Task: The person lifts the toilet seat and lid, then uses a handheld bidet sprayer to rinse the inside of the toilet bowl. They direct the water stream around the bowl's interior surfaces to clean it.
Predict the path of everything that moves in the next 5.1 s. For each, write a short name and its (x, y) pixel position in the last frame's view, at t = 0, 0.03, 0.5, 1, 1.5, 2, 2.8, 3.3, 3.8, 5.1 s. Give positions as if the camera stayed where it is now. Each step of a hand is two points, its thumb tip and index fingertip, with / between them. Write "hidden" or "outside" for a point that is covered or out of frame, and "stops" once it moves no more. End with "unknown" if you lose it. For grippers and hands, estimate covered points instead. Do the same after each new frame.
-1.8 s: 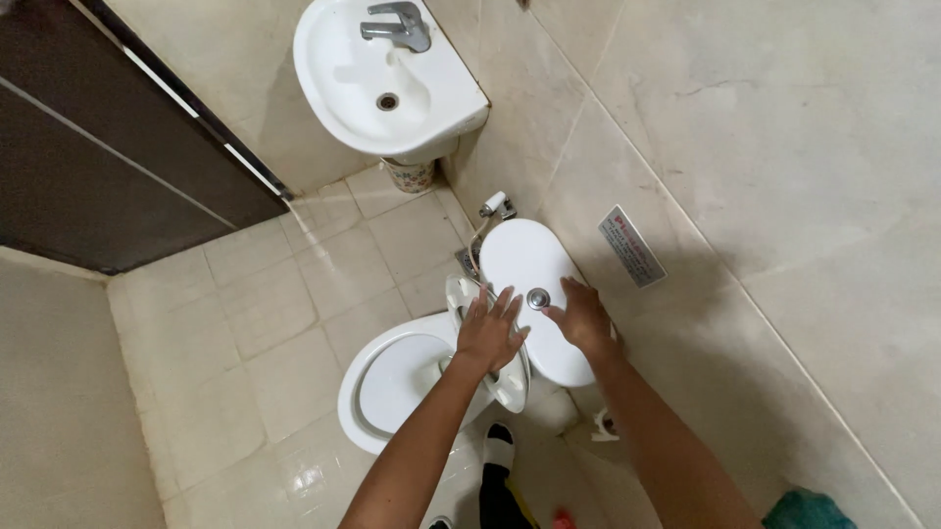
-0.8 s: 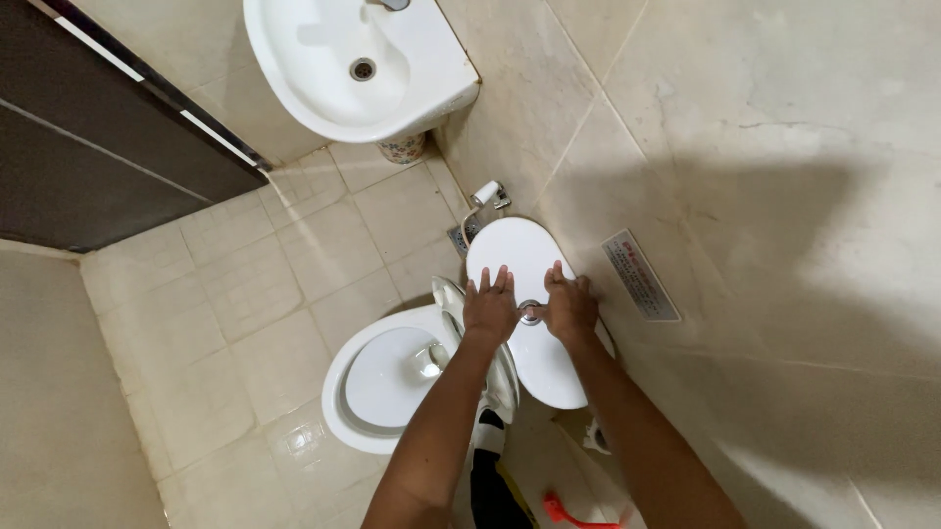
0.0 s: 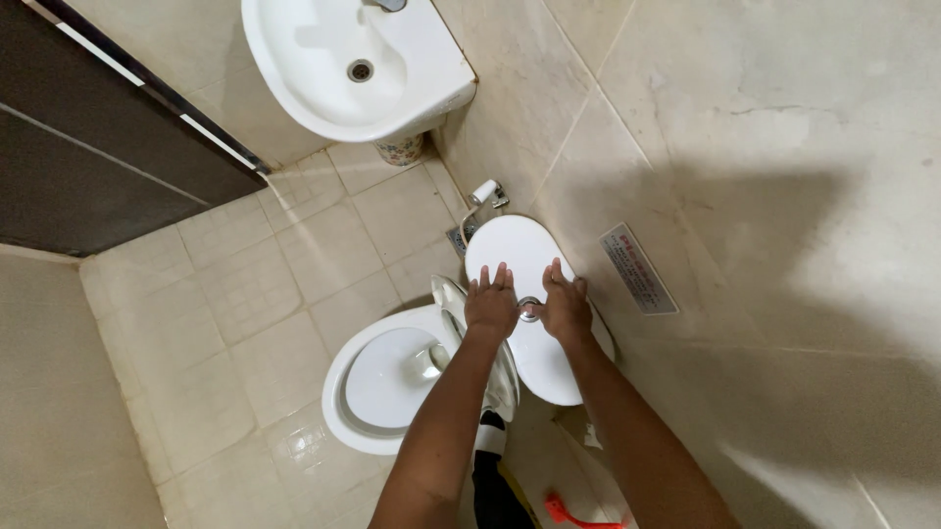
left hand: (525, 307)/(507, 269) (525, 307)/(507, 269) (526, 305)/(509, 268) (526, 306)/(509, 267) (526, 304)/(511, 268) (526, 304)/(510, 267) (527, 307)/(510, 268) (518, 304)/(513, 271) (500, 321)/(497, 281) (416, 451)/(399, 393)
right hand: (527, 311)/(547, 266) (527, 311)/(548, 265) (529, 310)/(550, 264) (531, 309)/(552, 262) (528, 309)/(551, 263) (528, 310)/(550, 262) (528, 310)/(551, 263) (531, 309)/(553, 260) (524, 326)/(543, 280) (491, 435)/(519, 375)

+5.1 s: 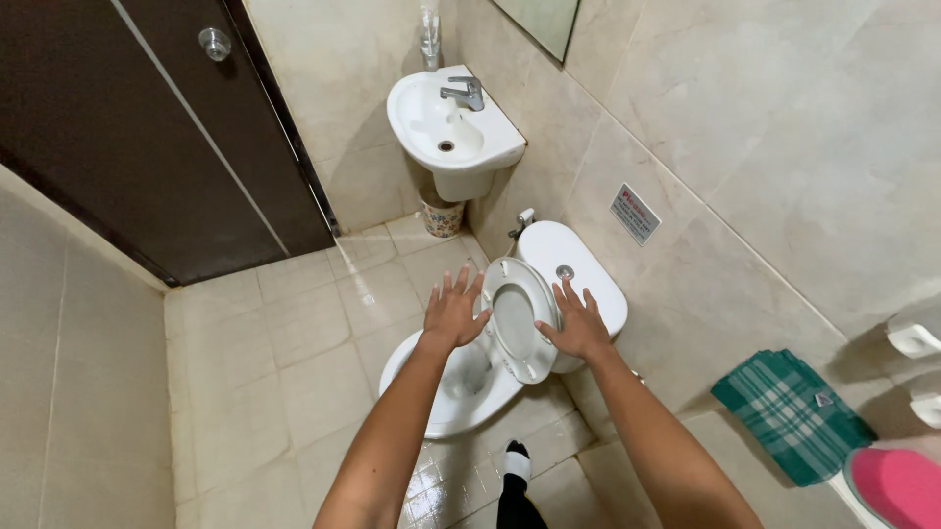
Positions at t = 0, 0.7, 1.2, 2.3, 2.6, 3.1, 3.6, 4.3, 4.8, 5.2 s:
white handheld bidet sprayer: (525, 220) (525, 220) (525, 220) (523, 245) (523, 247) (517, 228) (475, 213) (410, 278) (405, 315) (412, 336)
left hand: (488, 313)/(480, 270) (478, 303)/(468, 262) (488, 268)/(480, 238) (521, 250)/(509, 237) (525, 247)/(514, 234) (523, 240)/(510, 225) (481, 239)/(465, 213) (414, 280)/(408, 272) (414, 315)/(415, 312) (418, 338)/(416, 322)
right hand: (536, 327)/(556, 283) (530, 303)/(548, 264) (539, 256)/(549, 231) (521, 240)/(520, 242) (528, 245)/(526, 247) (523, 228)/(519, 226) (476, 219)/(473, 206) (402, 278)/(409, 263) (400, 329)/(408, 300) (413, 362)/(406, 312)

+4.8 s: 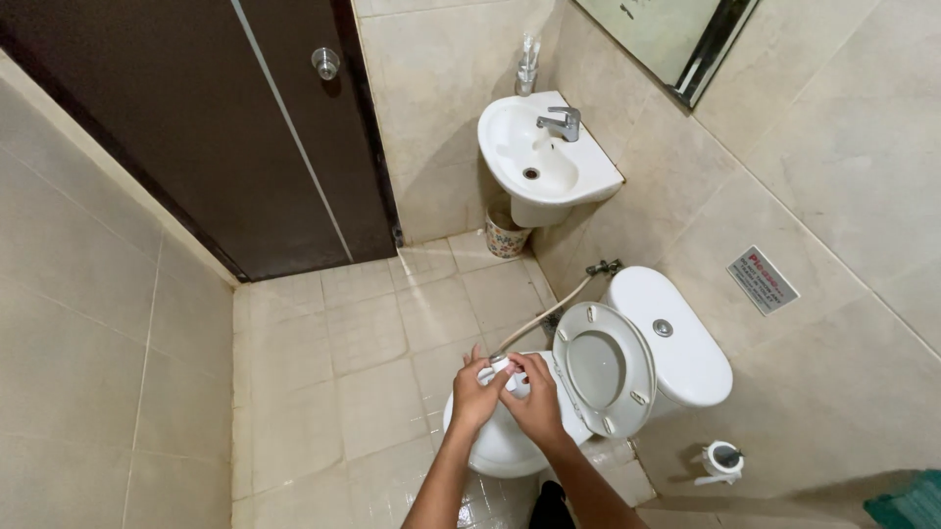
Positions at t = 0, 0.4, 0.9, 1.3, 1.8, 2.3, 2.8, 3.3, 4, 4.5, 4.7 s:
white handheld bidet sprayer: (503, 369) (515, 398) (537, 427) (589, 513) outside outside outside outside (664, 523) (689, 501) (696, 497)
left hand: (511, 369)/(509, 364) (523, 401)/(519, 381) (540, 421)/(537, 406) (596, 516)/(572, 475) outside outside outside outside outside/(643, 482) (685, 516)/(672, 469) (696, 512)/(684, 467)
right hand: (498, 385)/(510, 354) (514, 427)/(507, 368) (527, 452)/(527, 413) outside/(577, 506) outside outside outside outside outside/(645, 526) (681, 505)/(658, 509) (687, 498)/(664, 501)

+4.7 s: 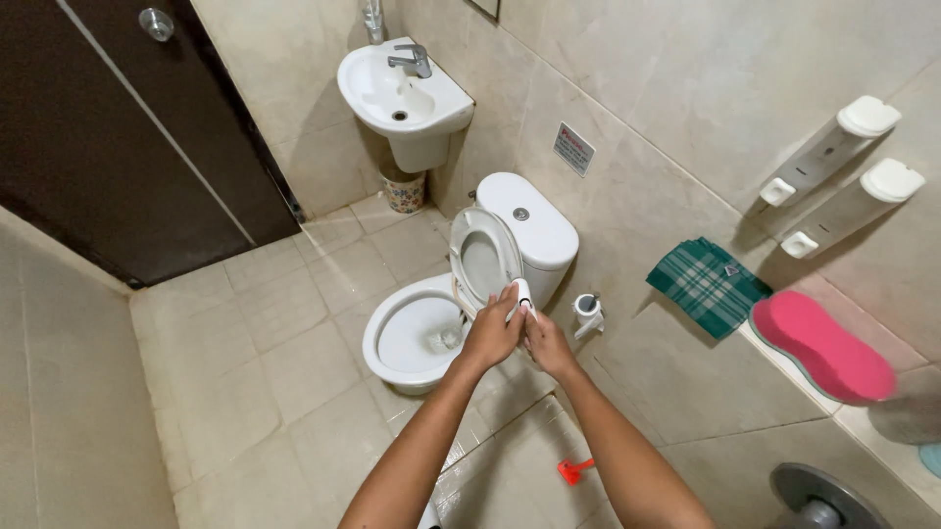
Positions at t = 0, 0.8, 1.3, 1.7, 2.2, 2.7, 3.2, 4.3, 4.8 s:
white handheld bidet sprayer: (523, 300) (520, 282) (516, 268) (509, 264) (497, 269) (518, 268) (558, 255) (575, 264) (574, 277)
left hand: (522, 307)/(515, 283) (520, 291)/(513, 266) (516, 281)/(507, 253) (510, 278)/(498, 249) (502, 280)/(482, 255) (530, 277)/(503, 254) (583, 266)/(552, 243) (597, 274)/(563, 251) (595, 288)/(562, 264)
right hand: (527, 311)/(516, 323) (524, 293)/(515, 308) (522, 281)/(512, 289) (516, 275)/(511, 296) (504, 279)/(502, 299) (526, 274)/(517, 290) (558, 271)/(544, 281) (578, 272)/(571, 296) (577, 286)/(571, 308)

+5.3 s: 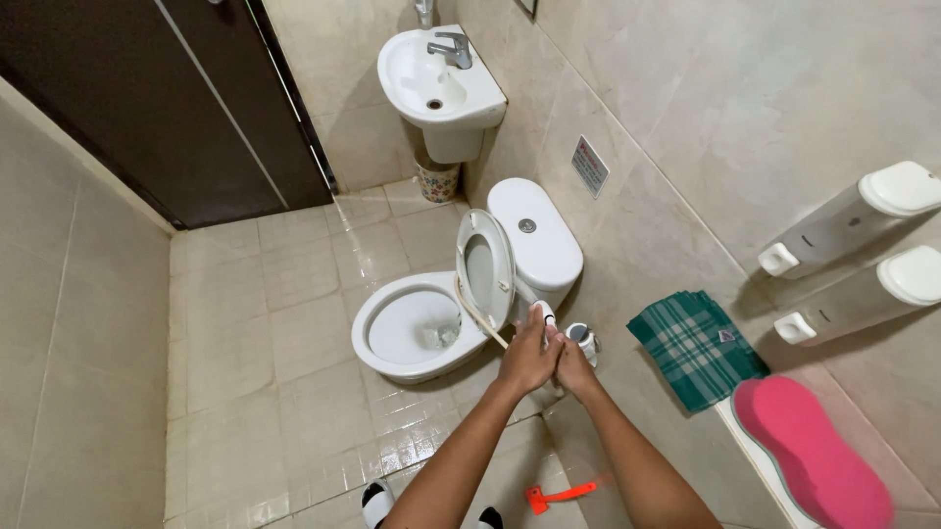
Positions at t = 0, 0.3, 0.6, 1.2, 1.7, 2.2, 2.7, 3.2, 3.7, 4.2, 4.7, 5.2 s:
white handheld bidet sprayer: (547, 319) (544, 333) (543, 338) (544, 330) (547, 301) (547, 287) (546, 277) (547, 274) (551, 278) stops
left hand: (560, 336)/(535, 304) (558, 349)/(533, 317) (557, 358)/(531, 324) (557, 347)/(533, 315) (560, 319)/(534, 286) (560, 303)/(532, 271) (558, 293)/(531, 262) (561, 287)/(533, 260) (565, 292)/(537, 263) stops
right hand: (550, 331)/(539, 345) (547, 340)/(539, 365) (546, 347)/(538, 373) (548, 340)/(537, 360) (549, 315)/(541, 332) (550, 298)/(538, 316) (549, 287)/(544, 311) (552, 291)/(540, 284) (557, 293)/(543, 288) (557, 292)/(549, 311) (556, 299)/(543, 294) (556, 294)/(548, 312)

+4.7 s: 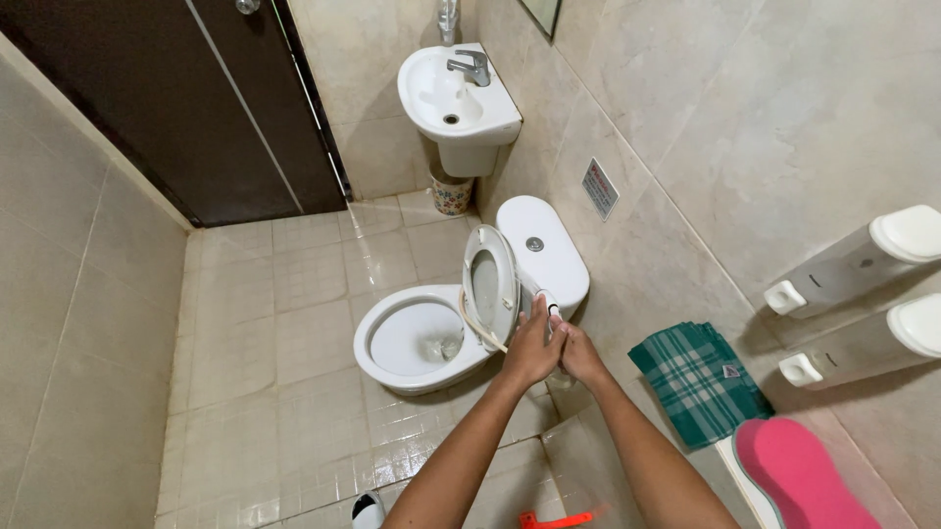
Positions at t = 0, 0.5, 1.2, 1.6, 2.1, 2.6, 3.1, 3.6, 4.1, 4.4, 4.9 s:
white handheld bidet sprayer: (551, 310) (550, 311) (552, 314) (550, 327) (550, 350) (548, 371) (538, 378) (523, 369) (497, 373) (488, 379) (472, 409)
left hand: (565, 327)/(538, 294) (564, 328)/(538, 296) (564, 331)/(538, 298) (564, 346)/(538, 312) (564, 371)/(539, 334) (560, 390)/(536, 354) (550, 401)/(527, 360) (530, 393)/(511, 352) (494, 402)/(480, 357) (482, 409)/(470, 365) (466, 438)/(456, 393)
right hand: (555, 327)/(543, 321) (556, 322)/(547, 340) (554, 327)/(545, 339) (554, 338)/(550, 362) (552, 360)/(542, 382) (550, 377)/(542, 403) (542, 386)/(534, 414) (525, 379)/(514, 399) (502, 388)/(488, 388) (493, 396)/(484, 385) (480, 425)/(472, 415)

